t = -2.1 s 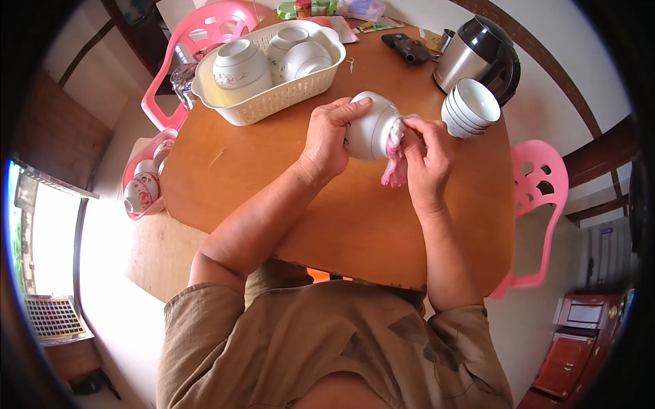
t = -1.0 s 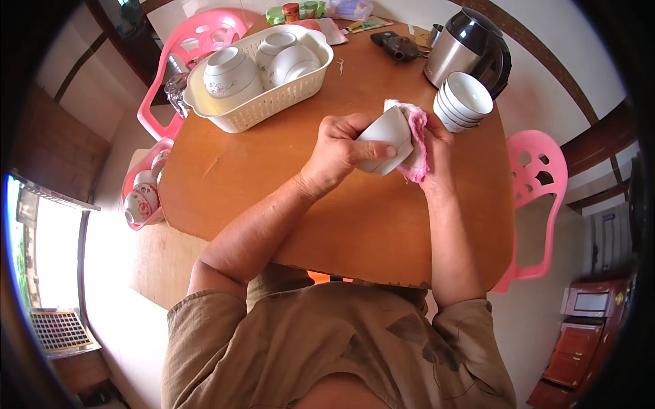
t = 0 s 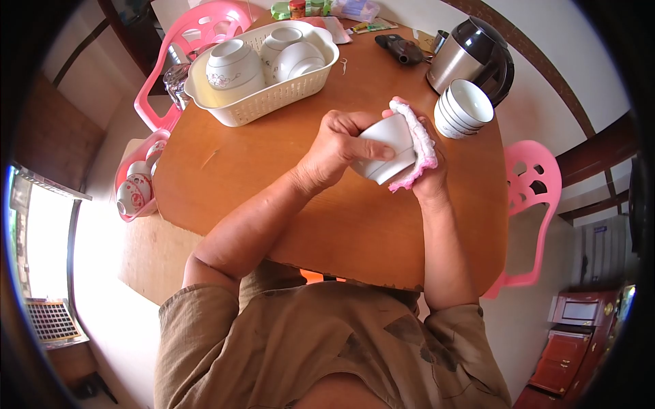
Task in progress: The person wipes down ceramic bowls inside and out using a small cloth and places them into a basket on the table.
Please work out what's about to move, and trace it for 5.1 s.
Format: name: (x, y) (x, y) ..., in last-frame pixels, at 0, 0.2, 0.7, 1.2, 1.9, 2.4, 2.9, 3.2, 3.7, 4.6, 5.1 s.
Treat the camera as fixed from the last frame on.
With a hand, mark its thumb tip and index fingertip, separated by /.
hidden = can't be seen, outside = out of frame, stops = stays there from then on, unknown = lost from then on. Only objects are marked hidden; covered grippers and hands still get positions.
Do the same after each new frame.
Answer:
white floral ceramic bowl: (387, 149) (382, 142) (361, 116) (393, 164) (401, 146) (397, 151) (404, 152) (398, 170) (407, 161) (377, 143) (383, 116)
small pink and white cloth: (421, 146) (422, 146) (392, 155) (419, 169) (438, 163) (417, 159) (437, 166) (418, 172) (434, 158) (398, 108) (416, 134)
left hand: (389, 156)/(394, 140) (377, 129)/(384, 122) (337, 88)/(360, 88) (390, 176)/(400, 154) (373, 117)/(395, 122) (399, 149)/(394, 152) (388, 132)/(395, 142) (399, 180)/(404, 165) (402, 166)/(400, 158) (377, 125)/(381, 129) (351, 94)/(376, 99)
right hand: (427, 118)/(396, 104) (422, 122)/(399, 103) (407, 126)/(388, 109) (409, 135)/(417, 131) (444, 118)/(424, 121) (432, 117)/(416, 118) (444, 115)/(422, 123) (398, 140)/(418, 151) (449, 115)/(431, 110) (392, 139)/(389, 122) (426, 116)/(422, 101)

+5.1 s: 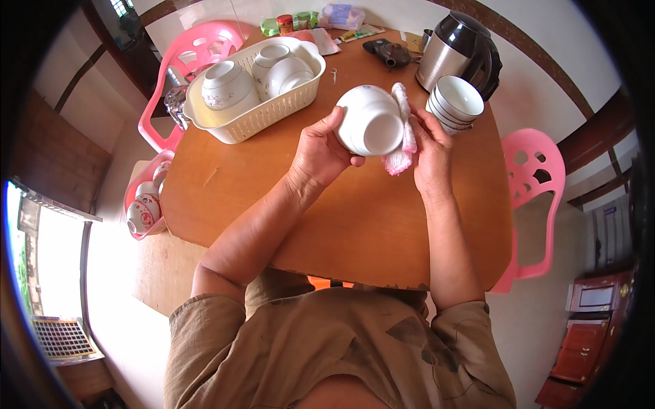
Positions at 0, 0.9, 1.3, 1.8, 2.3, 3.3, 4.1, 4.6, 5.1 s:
white floral ceramic bowl: (368, 121) (359, 117) (368, 132) (374, 139) (362, 145) (363, 119) (353, 118) (366, 125) (343, 127)
small pink and white cloth: (403, 135) (378, 133) (393, 147) (407, 147) (384, 141) (394, 140) (369, 135) (383, 143) (362, 148)
left hand: (334, 103)/(360, 105) (342, 112)/(360, 120) (366, 123)/(365, 133) (369, 128)/(367, 136) (377, 139)/(370, 136) (326, 101)/(358, 105) (342, 111)/(361, 108) (370, 131)/(349, 107) (324, 101)/(348, 105)
right hand: (411, 116)/(407, 102) (373, 153)/(367, 150) (395, 126)/(398, 120) (409, 124)/(406, 120) (382, 140)/(387, 111) (398, 127)/(398, 104) (368, 137)/(372, 128) (390, 129)/(383, 125) (364, 147)/(362, 147)

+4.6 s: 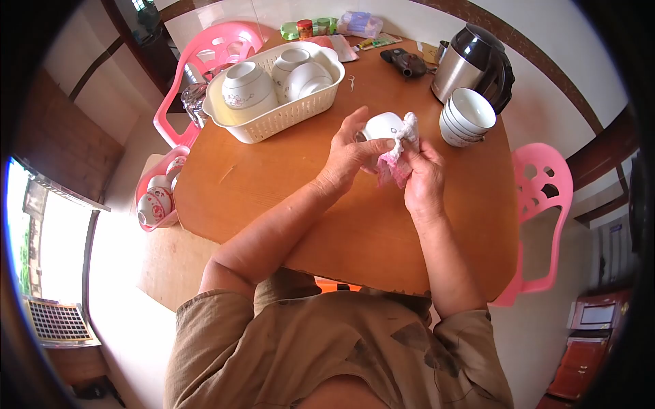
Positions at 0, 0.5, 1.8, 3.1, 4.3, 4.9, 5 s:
white floral ceramic bowl: (383, 133) (360, 133) (388, 184) (398, 154) (409, 156) (398, 162) (402, 159)
small pink and white cloth: (398, 151) (378, 155) (386, 148) (395, 204) (438, 137) (413, 191) (415, 189)
left hand: (387, 138)/(367, 114) (343, 107)/(366, 112) (380, 143)/(405, 158) (387, 143)/(391, 115) (414, 169)/(403, 126) (410, 187)/(403, 132) (414, 183)/(406, 128)
right hand: (406, 138)/(399, 134) (380, 154)/(378, 154) (403, 156)/(398, 136) (391, 158)/(379, 155) (427, 140)/(418, 142) (407, 147)/(399, 145) (413, 148)/(405, 144)

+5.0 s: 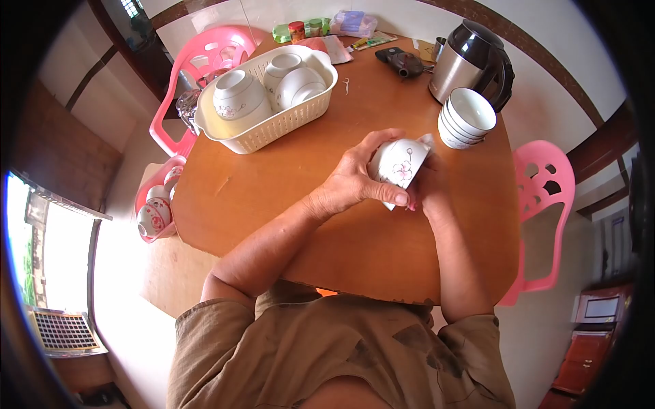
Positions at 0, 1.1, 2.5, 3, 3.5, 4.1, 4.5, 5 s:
white floral ceramic bowl: (398, 170) (352, 123) (255, 106) (261, 103) (261, 107) (256, 109) stops
small pink and white cloth: (413, 196) (379, 182) (385, 172) (385, 173) (385, 172) (383, 171) (387, 179) (391, 182)
left hand: (410, 197)/(402, 136) (376, 143)/(339, 101) (241, 106)/(276, 89) (240, 113)/(277, 103) (240, 114)/(276, 100) (319, 91)/(345, 81) (468, 110)/(450, 116) (451, 99)/(454, 99)
right hand: (410, 154)/(402, 151) (385, 160)/(372, 160) (387, 163)/(380, 157) (388, 162)/(380, 157) (387, 162)/(380, 158) (387, 163)/(378, 155) (394, 155)/(389, 144) (396, 152)/(392, 143)

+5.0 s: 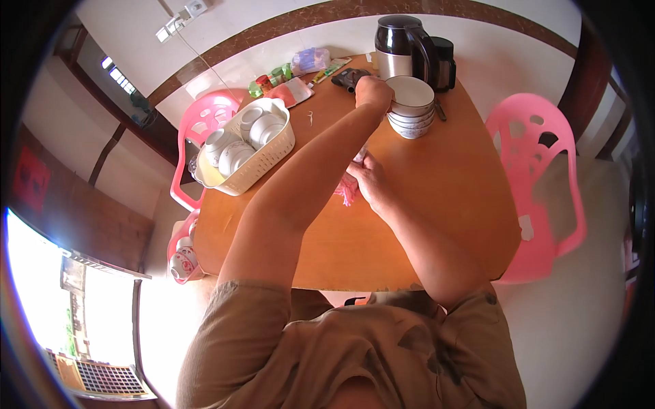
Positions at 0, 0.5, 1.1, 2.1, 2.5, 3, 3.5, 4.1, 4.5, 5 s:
small pink and white cloth: (349, 185) (367, 151) (329, 162) (313, 191) (319, 196) (314, 196) (328, 180) (297, 176) (325, 172) (327, 181)
white dark-rimmed ceramic bowl: (409, 95) (327, 139) (331, 175) (341, 186) (330, 185) (321, 182) (324, 184) (335, 205) (342, 201) (330, 187)
left hand: (389, 94)/(391, 93) (310, 157)/(320, 144) (305, 168)/(317, 164) (303, 161)/(333, 163) (299, 161)/(321, 158) (289, 160)/(310, 157) (291, 159)/(317, 157) (339, 191)/(340, 169) (320, 174)/(331, 174) (299, 160)/(313, 161)
right hand: (343, 158)/(341, 152) (380, 133)/(374, 130) (339, 164)/(335, 130) (319, 195)/(315, 191) (320, 190)/(311, 182) (317, 193)/(309, 184) (324, 197)/(318, 191) (310, 194)/(293, 187) (329, 172)/(323, 162) (328, 161)/(338, 149)

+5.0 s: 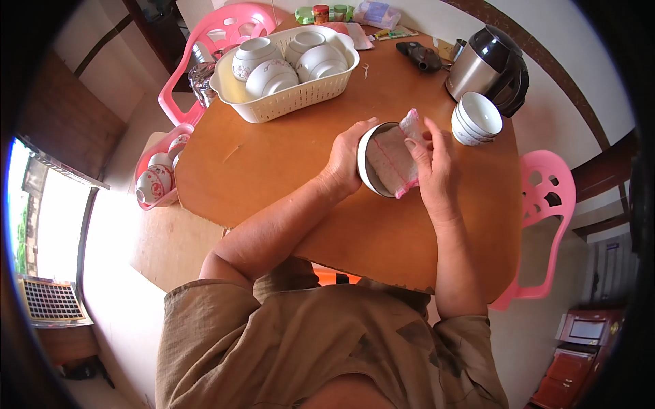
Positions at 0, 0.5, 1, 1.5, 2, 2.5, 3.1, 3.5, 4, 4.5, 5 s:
small pink and white cloth: (397, 156) (400, 169) (398, 180) (424, 176) (430, 146) (425, 151) (411, 172) (438, 157) (396, 160) (391, 171) (390, 173)
white dark-rimmed ceramic bowl: (385, 160) (396, 179) (390, 163) (415, 153) (407, 164) (406, 170) (407, 153) (403, 165) (397, 149) (401, 157) (397, 153)
left hand: (370, 117)/(384, 126) (394, 145)/(402, 144) (376, 125)/(386, 133) (409, 146)/(406, 134) (410, 164)/(410, 143) (408, 181)/(413, 144) (394, 167)/(405, 118) (398, 149)/(411, 143) (384, 122)/(396, 132) (396, 139)/(403, 136) (396, 149)/(395, 126)
right hand: (411, 137)/(423, 129) (405, 155)/(413, 133) (401, 150)/(396, 159) (432, 142)/(428, 139) (428, 148)/(430, 130) (425, 148)/(424, 132) (412, 152)/(416, 135) (436, 142)/(448, 125) (401, 160)/(394, 153) (398, 165)/(393, 161) (395, 168)/(391, 158)

